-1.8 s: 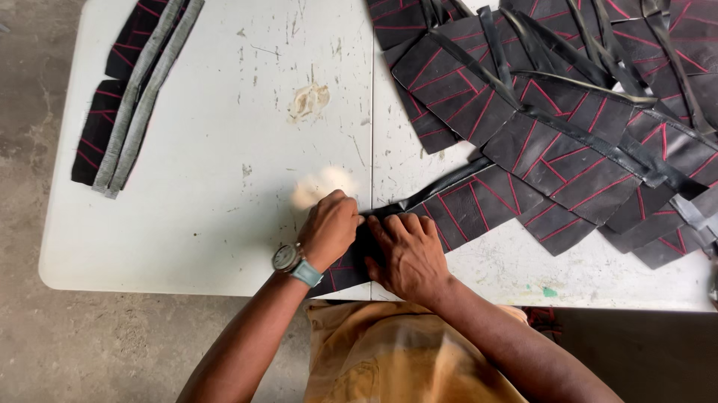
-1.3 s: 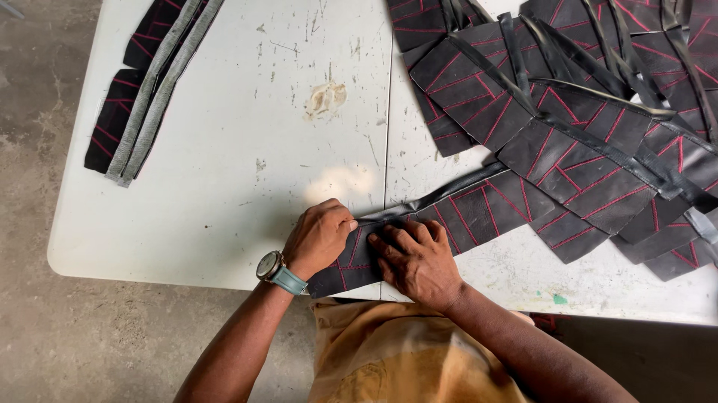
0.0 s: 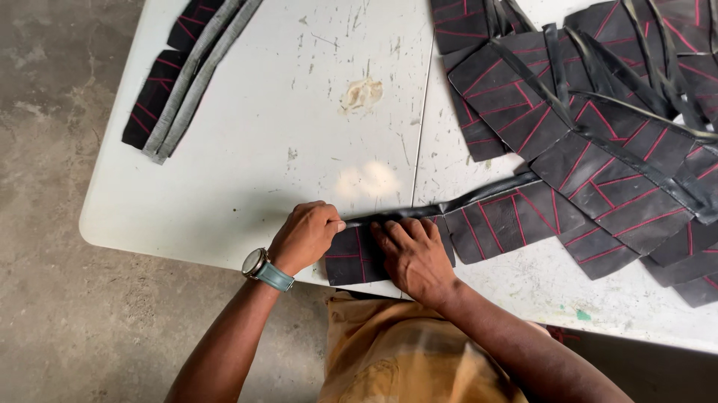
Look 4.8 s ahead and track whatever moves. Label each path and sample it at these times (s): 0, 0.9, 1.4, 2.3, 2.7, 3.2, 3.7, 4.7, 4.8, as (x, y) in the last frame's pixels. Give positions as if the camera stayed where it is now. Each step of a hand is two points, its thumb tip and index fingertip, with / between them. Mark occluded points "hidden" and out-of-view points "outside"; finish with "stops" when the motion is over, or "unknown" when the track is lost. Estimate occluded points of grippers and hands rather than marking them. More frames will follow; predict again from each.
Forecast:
black two-panel leather piece with red stitching: (445, 232) (445, 237) (448, 230) (383, 204) (380, 204) (391, 197) stops
left hand: (339, 224)/(332, 229) (333, 215)/(315, 221) (337, 215)/(305, 231) (382, 156)/(365, 122) (390, 167)/(375, 111) (393, 178)/(363, 111) (391, 187)/(360, 128) (392, 184)/(365, 121) (393, 184)/(365, 122)
right hand: (389, 256)/(374, 223) (381, 253)/(360, 221) (406, 242)/(382, 203) (424, 268)/(415, 243) (424, 322)/(392, 300) (413, 204)/(406, 176) (371, 133)/(376, 98) (400, 166)/(404, 161) (395, 142)/(400, 140)

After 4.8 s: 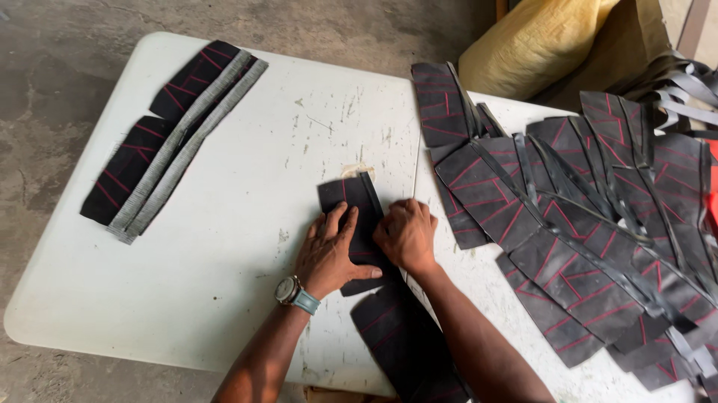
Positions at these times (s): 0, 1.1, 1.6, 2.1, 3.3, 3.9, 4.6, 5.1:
black two-panel leather piece with red stitching: (378, 287) (380, 296) (380, 290) (381, 284) (374, 295) (384, 293) (389, 293) (390, 300)
left hand: (379, 274)/(352, 207) (384, 280)/(354, 213) (378, 269)/(352, 209) (384, 213)/(375, 187) (382, 284)/(354, 234) (394, 295)/(366, 236) (397, 310)/(367, 239) (398, 310)/(369, 240)
right hand: (380, 229)/(384, 227) (373, 207)/(379, 207) (380, 222)/(387, 223) (397, 299)/(397, 278) (399, 284)/(402, 275) (356, 193)/(359, 191) (392, 261)/(400, 258) (400, 273)/(407, 270)

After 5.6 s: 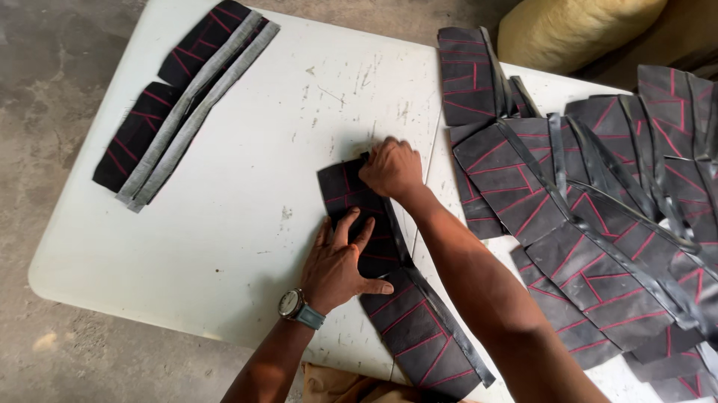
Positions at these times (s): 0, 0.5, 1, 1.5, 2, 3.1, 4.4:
black two-panel leather piece with red stitching: (386, 275) (378, 269) (384, 265) (384, 252) (377, 238) stops
left hand: (393, 293)/(369, 219) (385, 288)/(368, 210) (385, 288)/(369, 210) (381, 258)/(371, 191) (404, 323)/(390, 249) (402, 323)/(375, 234) (404, 320)/(379, 242)
right hand: (370, 164)/(378, 168) (411, 272)/(418, 268) (389, 205)/(394, 203) (420, 243)/(422, 238) (400, 258)/(410, 252) (402, 297)/(399, 265) (404, 259)/(415, 260)

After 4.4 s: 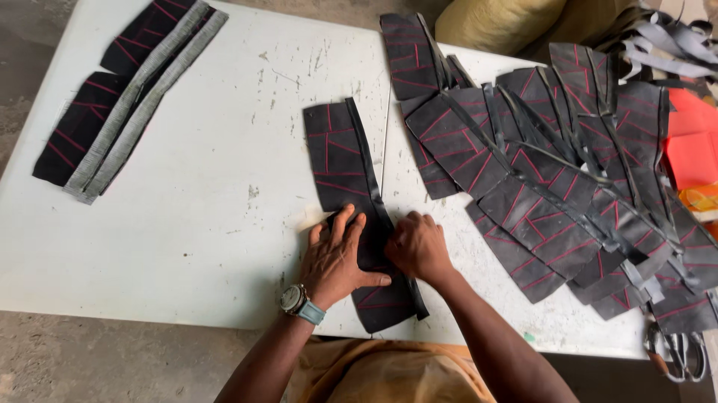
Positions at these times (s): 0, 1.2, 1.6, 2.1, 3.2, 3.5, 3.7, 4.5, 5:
left hand: (389, 280)/(360, 210) (386, 279)/(355, 213) (387, 280)/(356, 213) (391, 279)/(361, 212) (391, 278)/(360, 212) (396, 293)/(361, 219) (395, 292)/(361, 218) (403, 297)/(400, 245) (406, 299)/(378, 233)
right hand: (385, 226)/(395, 226) (410, 296)/(420, 294) (370, 202)/(377, 200) (424, 322)/(426, 299) (446, 338)/(449, 327) (404, 269)/(414, 269) (398, 265)/(408, 262) (419, 278)/(411, 243) (403, 242)/(409, 234)

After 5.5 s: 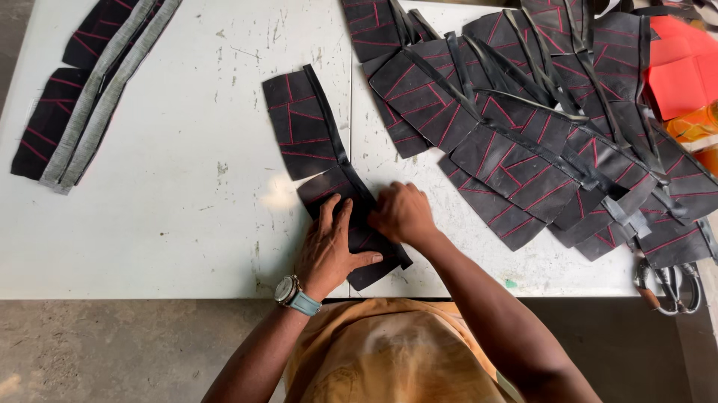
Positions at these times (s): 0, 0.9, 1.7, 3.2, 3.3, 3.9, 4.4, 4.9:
black two-panel leather piece with red stitching: (322, 175) (325, 172) (340, 193) (342, 193) (342, 192) (343, 193) (341, 194) (336, 190)
left hand: (380, 258)/(346, 200) (382, 256)/(349, 199) (362, 235)/(329, 167) (356, 228)/(335, 168) stops
right hand: (373, 216)/(384, 211) (405, 217)/(415, 203) (374, 218)/(383, 213) (354, 168)/(364, 169) (349, 139)/(357, 142) (362, 171)/(354, 145) (393, 192)/(394, 165) (416, 243)/(420, 208)

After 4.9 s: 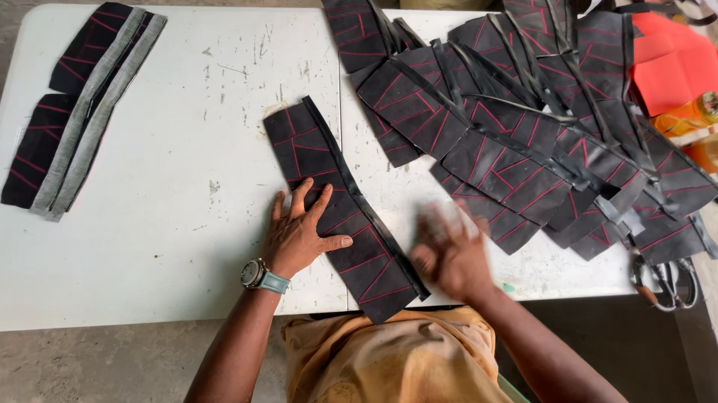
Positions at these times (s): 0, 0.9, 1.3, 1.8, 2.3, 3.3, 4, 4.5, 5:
black two-panel leather piece with red stitching: (331, 207) (327, 201) (330, 206) (328, 204) (329, 204) (327, 203) (325, 205) (337, 210) (354, 240)
left hand: (353, 242)/(330, 186) (370, 256)/(351, 203) (377, 263)/(359, 213) (376, 264)/(358, 215) (377, 265)/(359, 214) (374, 263)/(358, 213) (375, 264)/(358, 214) (391, 310)/(391, 234) (372, 274)/(389, 254)
right hand: (414, 257)/(416, 223) (389, 234)/(397, 221) (421, 259)/(407, 230) (397, 251)/(397, 215) (406, 258)/(393, 213) (411, 258)/(412, 257) (420, 279)/(426, 243) (429, 307)/(426, 265) (433, 372)/(400, 318)

